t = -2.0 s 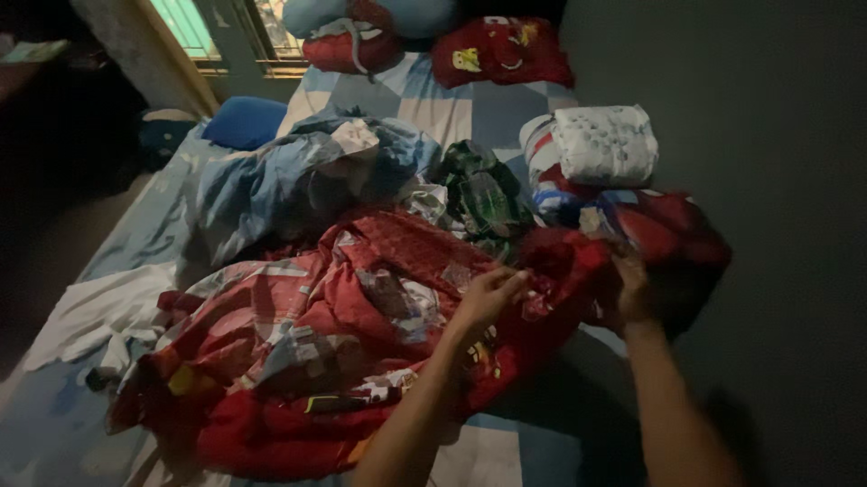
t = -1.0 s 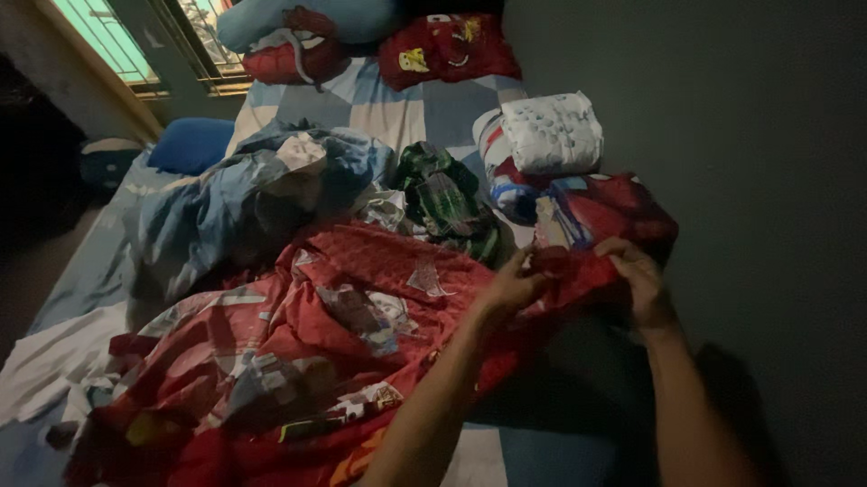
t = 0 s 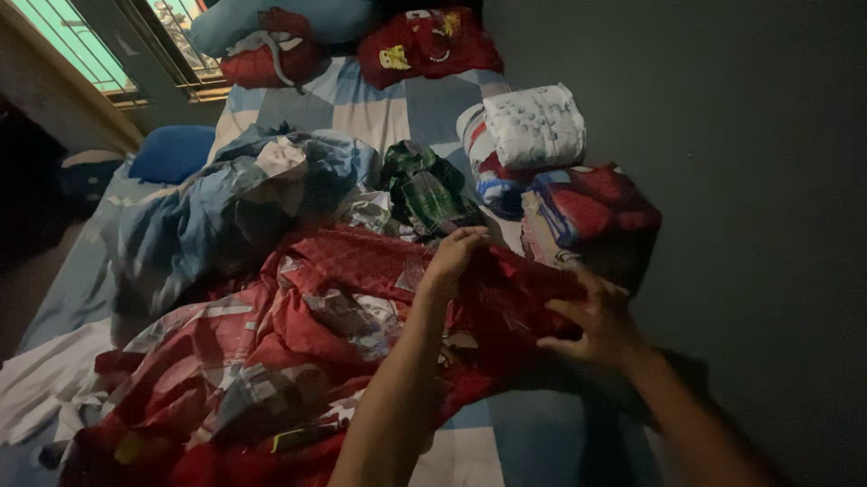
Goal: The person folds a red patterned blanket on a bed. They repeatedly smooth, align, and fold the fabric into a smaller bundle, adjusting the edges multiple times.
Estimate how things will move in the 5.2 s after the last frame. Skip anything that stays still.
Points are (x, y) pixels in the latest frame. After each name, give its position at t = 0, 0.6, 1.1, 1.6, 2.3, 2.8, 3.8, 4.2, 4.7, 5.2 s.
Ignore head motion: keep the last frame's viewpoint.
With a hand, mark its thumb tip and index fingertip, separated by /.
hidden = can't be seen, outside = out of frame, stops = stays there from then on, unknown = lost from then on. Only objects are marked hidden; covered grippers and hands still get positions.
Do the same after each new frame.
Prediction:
red patterned blanket: (298, 358) (300, 357) (303, 358) (305, 358) (299, 355) (299, 363) (286, 388) (282, 393) (262, 397) (267, 393)
left hand: (481, 234)/(488, 232) (516, 221)/(522, 205) (529, 227)/(537, 208) (512, 238)/(517, 227) (545, 239)/(546, 230) (535, 309)/(521, 278) (430, 308)/(436, 313) (396, 297)/(397, 300) (444, 285)/(444, 273) (406, 258)/(418, 244)
right hand: (543, 344)/(552, 308) (555, 303)/(583, 276) (581, 263)/(588, 282) (638, 286)/(644, 285) (610, 294)/(597, 274) (622, 237)/(614, 221) (531, 273)/(537, 253) (524, 247)/(520, 236) (453, 264)/(452, 248) (465, 274)/(468, 262)

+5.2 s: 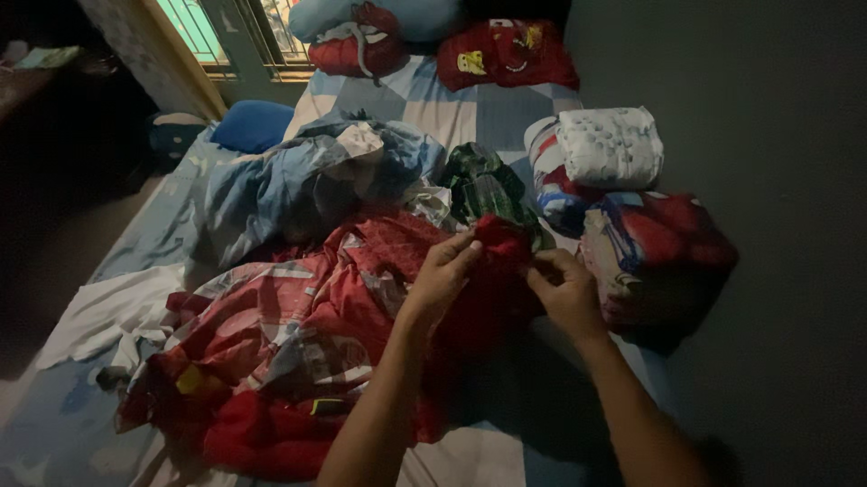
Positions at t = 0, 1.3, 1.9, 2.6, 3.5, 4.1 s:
left hand: (476, 245)/(488, 234) (473, 238)/(488, 237) (474, 252)/(486, 256) (502, 252)/(512, 247) (427, 261)/(437, 253) (453, 251)/(461, 242)
right hand: (529, 271)/(533, 260) (534, 281)/(522, 274) (560, 226)/(549, 218) (530, 242)/(527, 234) (544, 203)/(537, 199) (475, 259)/(466, 236)

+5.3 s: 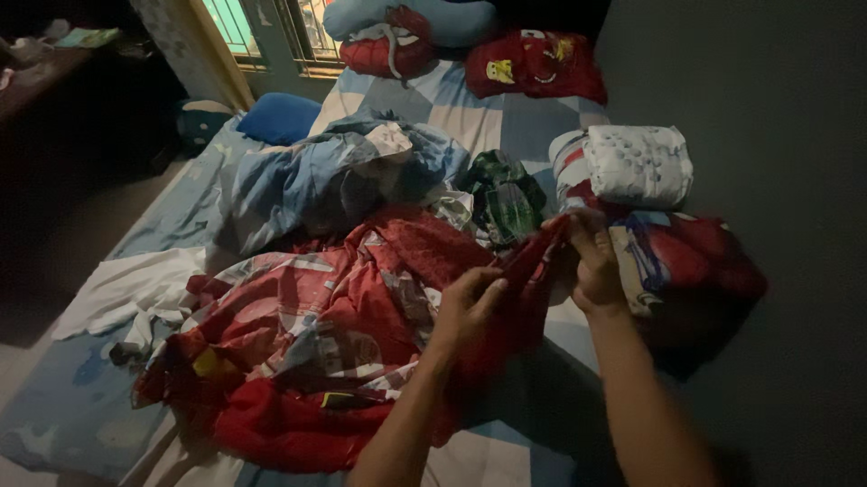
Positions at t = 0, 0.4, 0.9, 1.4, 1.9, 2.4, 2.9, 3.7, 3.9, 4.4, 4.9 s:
left hand: (502, 280)/(503, 272) (505, 288)/(494, 260) (496, 299)/(496, 284) (491, 290)/(490, 282) (516, 318)/(494, 293) (513, 313)/(514, 299) (505, 309)/(507, 296) (516, 325)/(525, 306) (515, 321)/(510, 308) (520, 321)/(516, 313) (505, 315)/(504, 308)
right hand: (574, 223)/(568, 215) (579, 218)/(571, 212) (572, 213)/(566, 213) (566, 233)/(555, 217) (569, 252)/(567, 239) (615, 255)/(613, 237) (594, 262)/(598, 249) (630, 239)/(614, 231) (624, 243)/(611, 239) (613, 263)/(608, 228) (597, 240)/(595, 241)

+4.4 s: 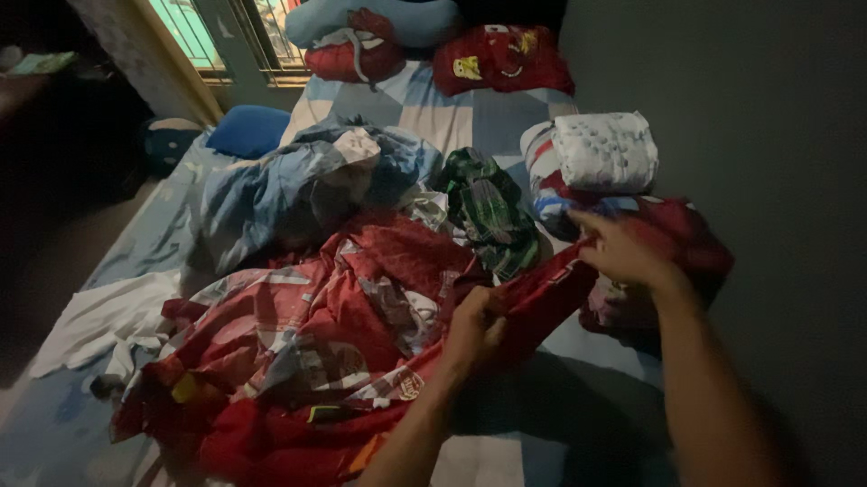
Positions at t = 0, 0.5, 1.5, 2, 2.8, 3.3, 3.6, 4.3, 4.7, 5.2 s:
red patterned blanket: (331, 346) (335, 347) (338, 347) (331, 348) (353, 328) (342, 326) (350, 333) (343, 359) (337, 355) (330, 361)
left hand: (503, 318)/(498, 311) (489, 314)/(488, 307) (514, 339)/(513, 330) (578, 378)/(555, 348) (572, 425)/(587, 391) (583, 448)/(587, 420) (558, 401)/(565, 377) (441, 321)/(434, 316) (444, 257)/(410, 259) (395, 290)/(408, 288)
right hand: (590, 255)/(583, 221) (573, 233)/(571, 234) (511, 287)/(513, 291) (580, 281)/(588, 299) (636, 384)/(639, 373) (653, 425)/(653, 416) (601, 407)/(619, 385) (480, 306)/(485, 313) (459, 349)/(455, 346) (450, 278)/(446, 291)

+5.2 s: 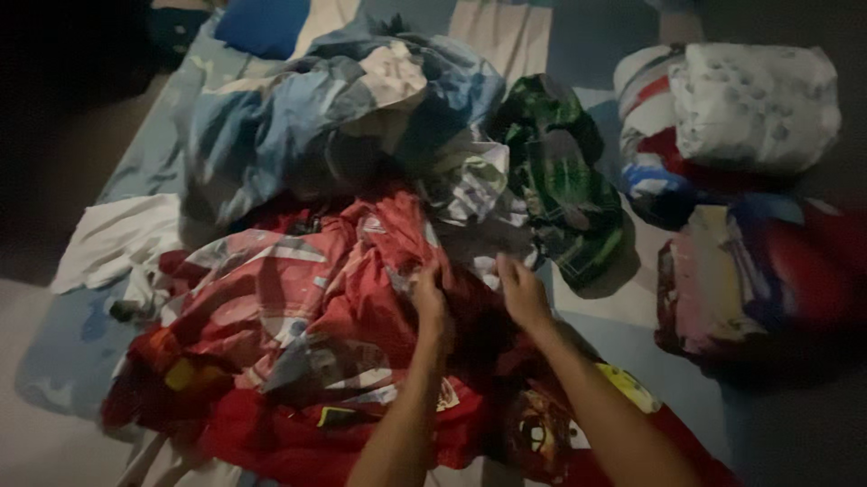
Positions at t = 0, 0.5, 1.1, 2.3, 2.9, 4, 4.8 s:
red patterned blanket: (352, 345) (345, 346) (362, 344) (376, 331) stops
left hand: (429, 262)/(445, 260) (509, 333)/(516, 341) (433, 255)/(433, 236) (447, 230)/(429, 227) (489, 176)/(480, 158) (513, 187)/(509, 174) (504, 158)/(507, 182)
right hand: (498, 258)/(490, 268) (457, 258)/(454, 243) (507, 245)/(487, 243) (591, 267)/(588, 266) (604, 187)/(598, 225) (664, 194)/(631, 184) (579, 249)/(569, 253)

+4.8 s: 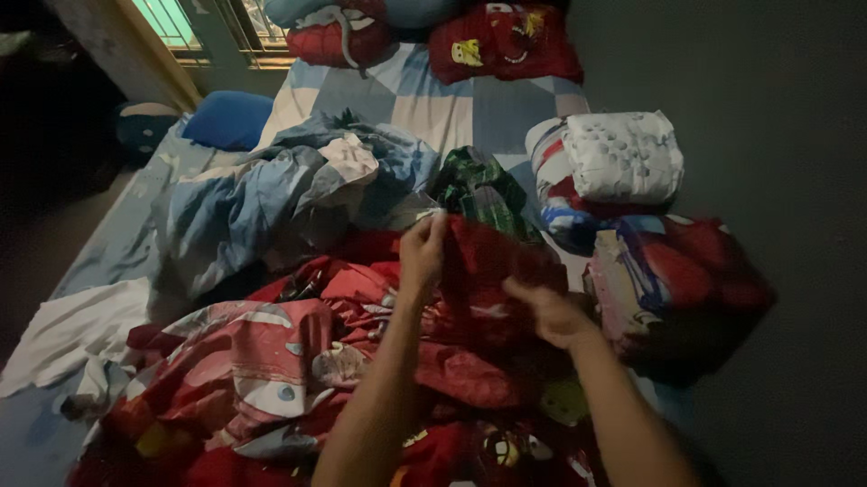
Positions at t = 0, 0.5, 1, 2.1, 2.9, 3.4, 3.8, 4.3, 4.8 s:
left hand: (440, 218)/(446, 237) (462, 236)/(465, 228) (423, 214)/(413, 204) (402, 194)/(413, 177) (333, 200)/(339, 182) (357, 233)/(358, 214) (415, 271)/(401, 241) (454, 324)/(454, 301) (464, 284)/(466, 267)
right hand: (513, 287)/(508, 294) (517, 287)/(514, 245) (485, 297)/(497, 255) (512, 322)/(510, 298) (528, 306)/(548, 270) (548, 330)/(557, 316) (529, 333)/(538, 334) (562, 347)/(563, 331) (530, 344)/(540, 337)

